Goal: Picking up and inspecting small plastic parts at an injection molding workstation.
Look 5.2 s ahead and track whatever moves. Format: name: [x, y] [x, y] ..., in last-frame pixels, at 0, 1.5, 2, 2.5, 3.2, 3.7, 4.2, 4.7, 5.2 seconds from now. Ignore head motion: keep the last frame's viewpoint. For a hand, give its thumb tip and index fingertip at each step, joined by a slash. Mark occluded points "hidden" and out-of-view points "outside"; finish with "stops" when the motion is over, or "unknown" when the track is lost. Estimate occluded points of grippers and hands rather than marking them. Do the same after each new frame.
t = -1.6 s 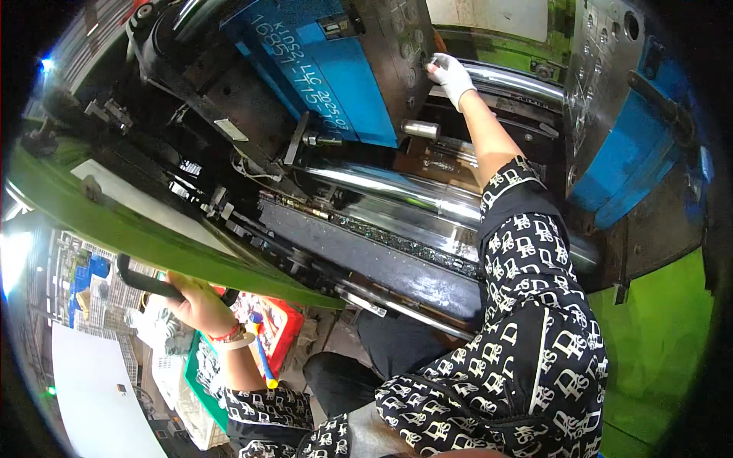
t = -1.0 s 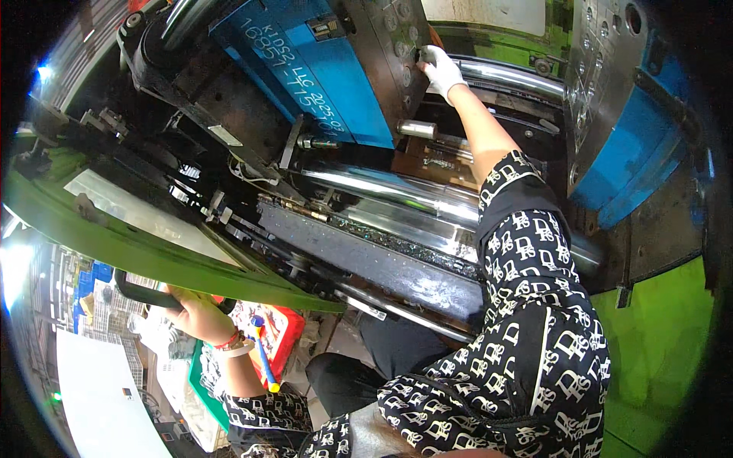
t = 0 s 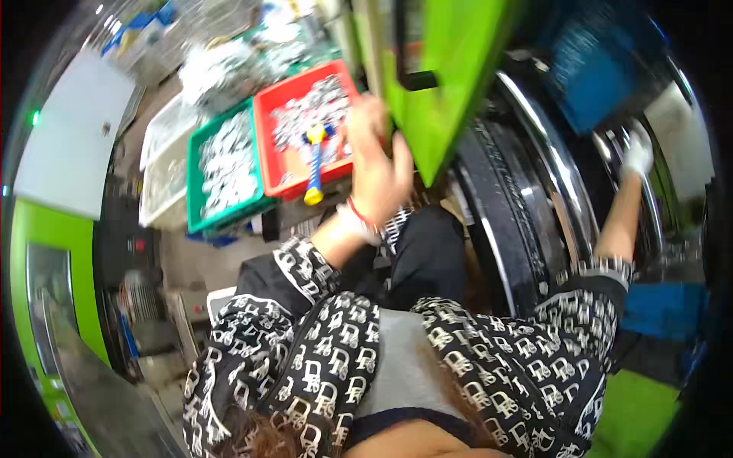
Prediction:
blue and yellow mallet: [315, 160] [639, 131] [637, 96] [614, 65] [627, 112] [636, 134] [629, 139] [623, 131] [610, 132]
green sliding machine door: [429, 69] [429, 69] outside outside outside outside outside outside outside
left hand: [402, 142]/[392, 116] [419, 60]/[395, 23] outside outside stops
right hand: [634, 126]/[634, 115] [611, 126]/[606, 129] [632, 89]/[610, 85] [626, 78]/[603, 72] [628, 110]/[606, 99] [635, 128]/[615, 112] [624, 125]/[607, 113] [621, 118]/[602, 107] [609, 120]/[593, 110]

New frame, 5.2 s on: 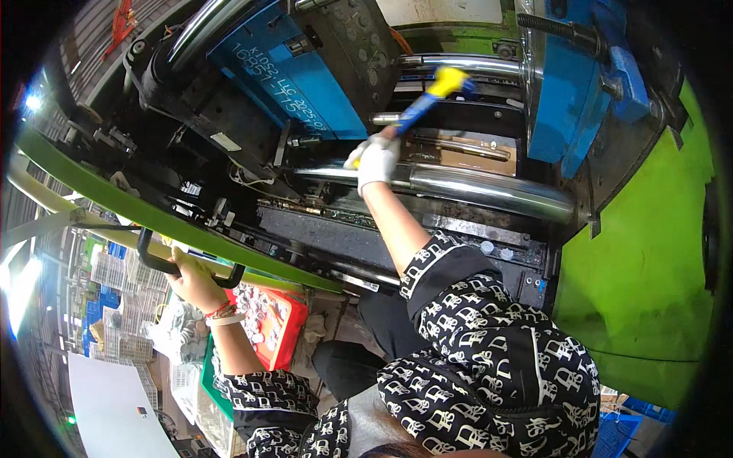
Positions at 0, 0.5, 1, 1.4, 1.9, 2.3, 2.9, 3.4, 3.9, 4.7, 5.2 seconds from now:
blue and yellow mallet: [412, 114] [405, 68] [380, 41] [373, 46] [385, 61] [379, 64] [410, 74] [424, 86] [407, 97] outside outside
green sliding machine door: [151, 220] [148, 219] [146, 223] [144, 225] [145, 226] [145, 227] [147, 229] [146, 232] [153, 229] [191, 182] [412, 145]
left hand: [175, 249]/[186, 262] [175, 254]/[180, 251] [176, 257]/[180, 254] [176, 258]/[180, 256] [174, 260]/[181, 260] [174, 260]/[182, 261] [175, 262]/[180, 259] [174, 265]/[174, 255] [176, 259]/[177, 250] [289, 277]/[292, 281] [544, 395]/[538, 356]
right hand: [388, 125]/[373, 137] [402, 75]/[386, 95] [384, 51]/[369, 69] [371, 57]/[359, 75] [387, 70]/[369, 90] [379, 74]/[364, 94] [403, 86]/[386, 99] [414, 94]/[394, 104] [402, 101]/[381, 116] outside outside

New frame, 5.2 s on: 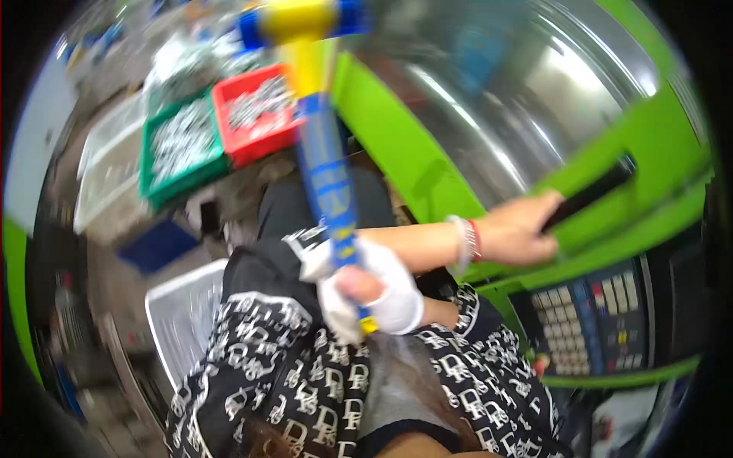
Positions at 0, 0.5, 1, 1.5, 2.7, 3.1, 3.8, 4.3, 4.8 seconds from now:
blue and yellow mallet: [325, 160] [283, 135] stops
green sliding machine door: [504, 114] [420, 127] stops
gray plastic disc: hidden hidden hidden hidden hidden [363, 181] [363, 181] [363, 181] [341, 175]
left hand: [549, 241]/[555, 205] [319, 220]/[315, 207] [289, 232]/[287, 228] [294, 210]/[300, 199] [278, 200]/[280, 190] [280, 201]/[281, 191] [287, 202]/[291, 190] stops
right hand: [341, 274]/[314, 273] [276, 148]/[271, 154] [320, 147]/[320, 149] [433, 237]/[438, 238] [440, 341]/[438, 340] [422, 276]/[426, 277] [407, 267]/[416, 273] [388, 209]/[389, 212] [388, 198]/[387, 198]

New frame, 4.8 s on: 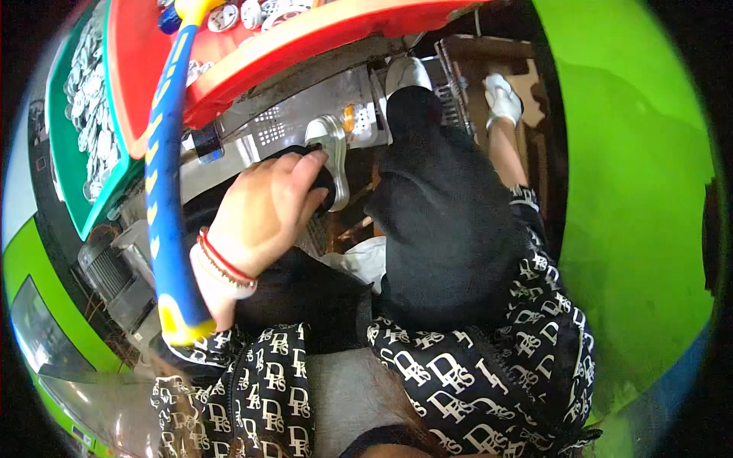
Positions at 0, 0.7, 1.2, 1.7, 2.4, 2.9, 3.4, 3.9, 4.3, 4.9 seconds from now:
gray plastic disc: hidden [355, 193] [358, 193] [330, 208] [341, 204] [342, 218] [285, 203] [261, 202] [269, 213] [276, 203]
gray plastic disc: [443, 97] [322, 176] [475, 208] [449, 214] [448, 227] [359, 223] [269, 181] [206, 179] [210, 190] [257, 190]
wooden stick with white wrapped tip: hidden [216, 34] [216, 34] [216, 34] [216, 34] [216, 34] outside [235, 295] [248, 301] [250, 278]
left hand: [320, 194]/[320, 162] [238, 182]/[322, 125] [188, 251]/[327, 178] [179, 270]/[306, 185] [225, 267]/[322, 193] [333, 307]/[338, 231] [246, 260]/[250, 202] [190, 284]/[186, 224] [204, 289]/[190, 244] [231, 296]/[247, 246]
right hand: [496, 86]/[495, 83] [351, 241]/[328, 228] [437, 303]/[462, 200] [471, 319]/[476, 240] [463, 335]/[488, 259] [407, 246]/[409, 184] outside [300, 282]/[272, 257] [299, 288]/[270, 284] [282, 303]/[287, 195]

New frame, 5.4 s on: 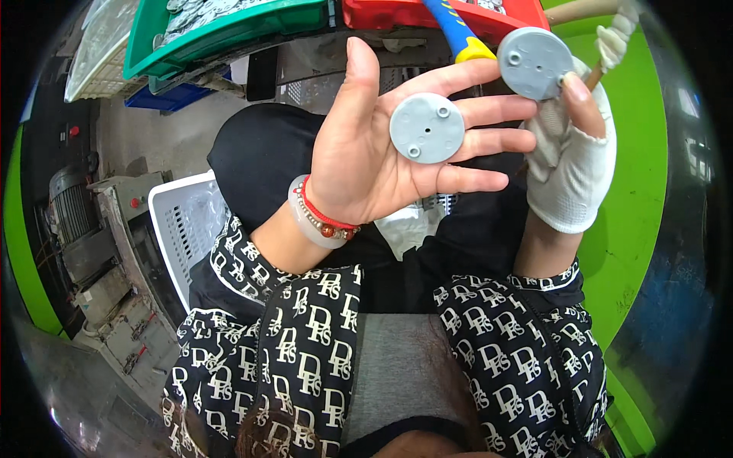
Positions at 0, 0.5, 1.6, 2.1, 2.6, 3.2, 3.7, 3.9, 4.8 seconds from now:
gray plastic disc: [427, 128] [382, 115] [374, 105] [435, 80] [438, 65] [219, 301] hidden hidden hidden
gray plastic disc: [535, 64] [477, 100] [388, 33] [402, 34] [397, 39] [216, 302] hidden hidden hidden
wooden stick with white wrapped tip: [593, 78] [559, 94] [424, 106] [516, 77] [520, 63] [398, 184] [503, 89] [465, 6] outside
left hand: [343, 33]/[490, 68] [413, 81]/[467, 63] [310, 48]/[402, 8] [291, 57]/[412, 16] [332, 66]/[406, 14] [228, 298]/[221, 299] [262, 294]/[253, 292] [242, 264]/[232, 254] [191, 195]/[210, 179]
right hand: [576, 76]/[538, 47] [555, 114]/[515, 58] [401, 150]/[405, 88] [476, 92]/[449, 92] [498, 72]/[454, 88] [507, 63]/[480, 78] [551, 49]/[524, 40] [509, 10]/[496, 8] [454, 255]/[446, 263]

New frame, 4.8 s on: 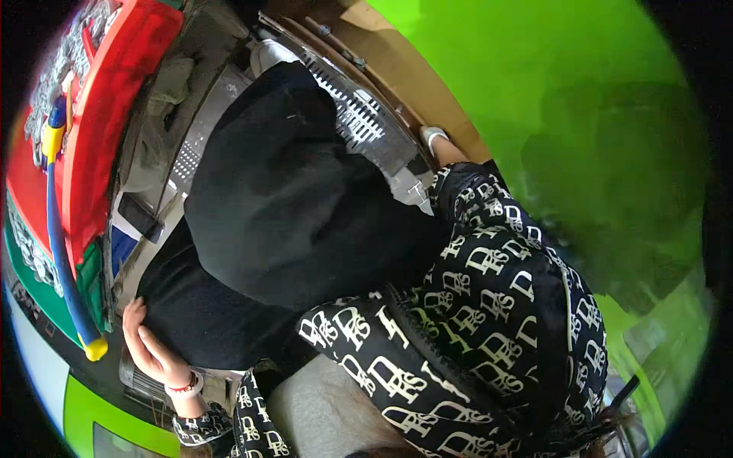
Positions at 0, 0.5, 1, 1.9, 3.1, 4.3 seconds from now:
bunch of small gray plastic wheels: hidden hidden [363, 60] [350, 36] [352, 30] [125, 320]
left hand: [139, 328]/[141, 309] [136, 347]/[140, 330] [132, 373]/[139, 358] [118, 360]/[128, 349] [128, 365]/[137, 352] [133, 317]/[98, 319]
right hand: [420, 127]/[422, 139] [396, 82]/[391, 85] [373, 62]/[371, 69] [336, 23]/[333, 33] [342, 17]/[344, 9] [87, 326]/[100, 292]

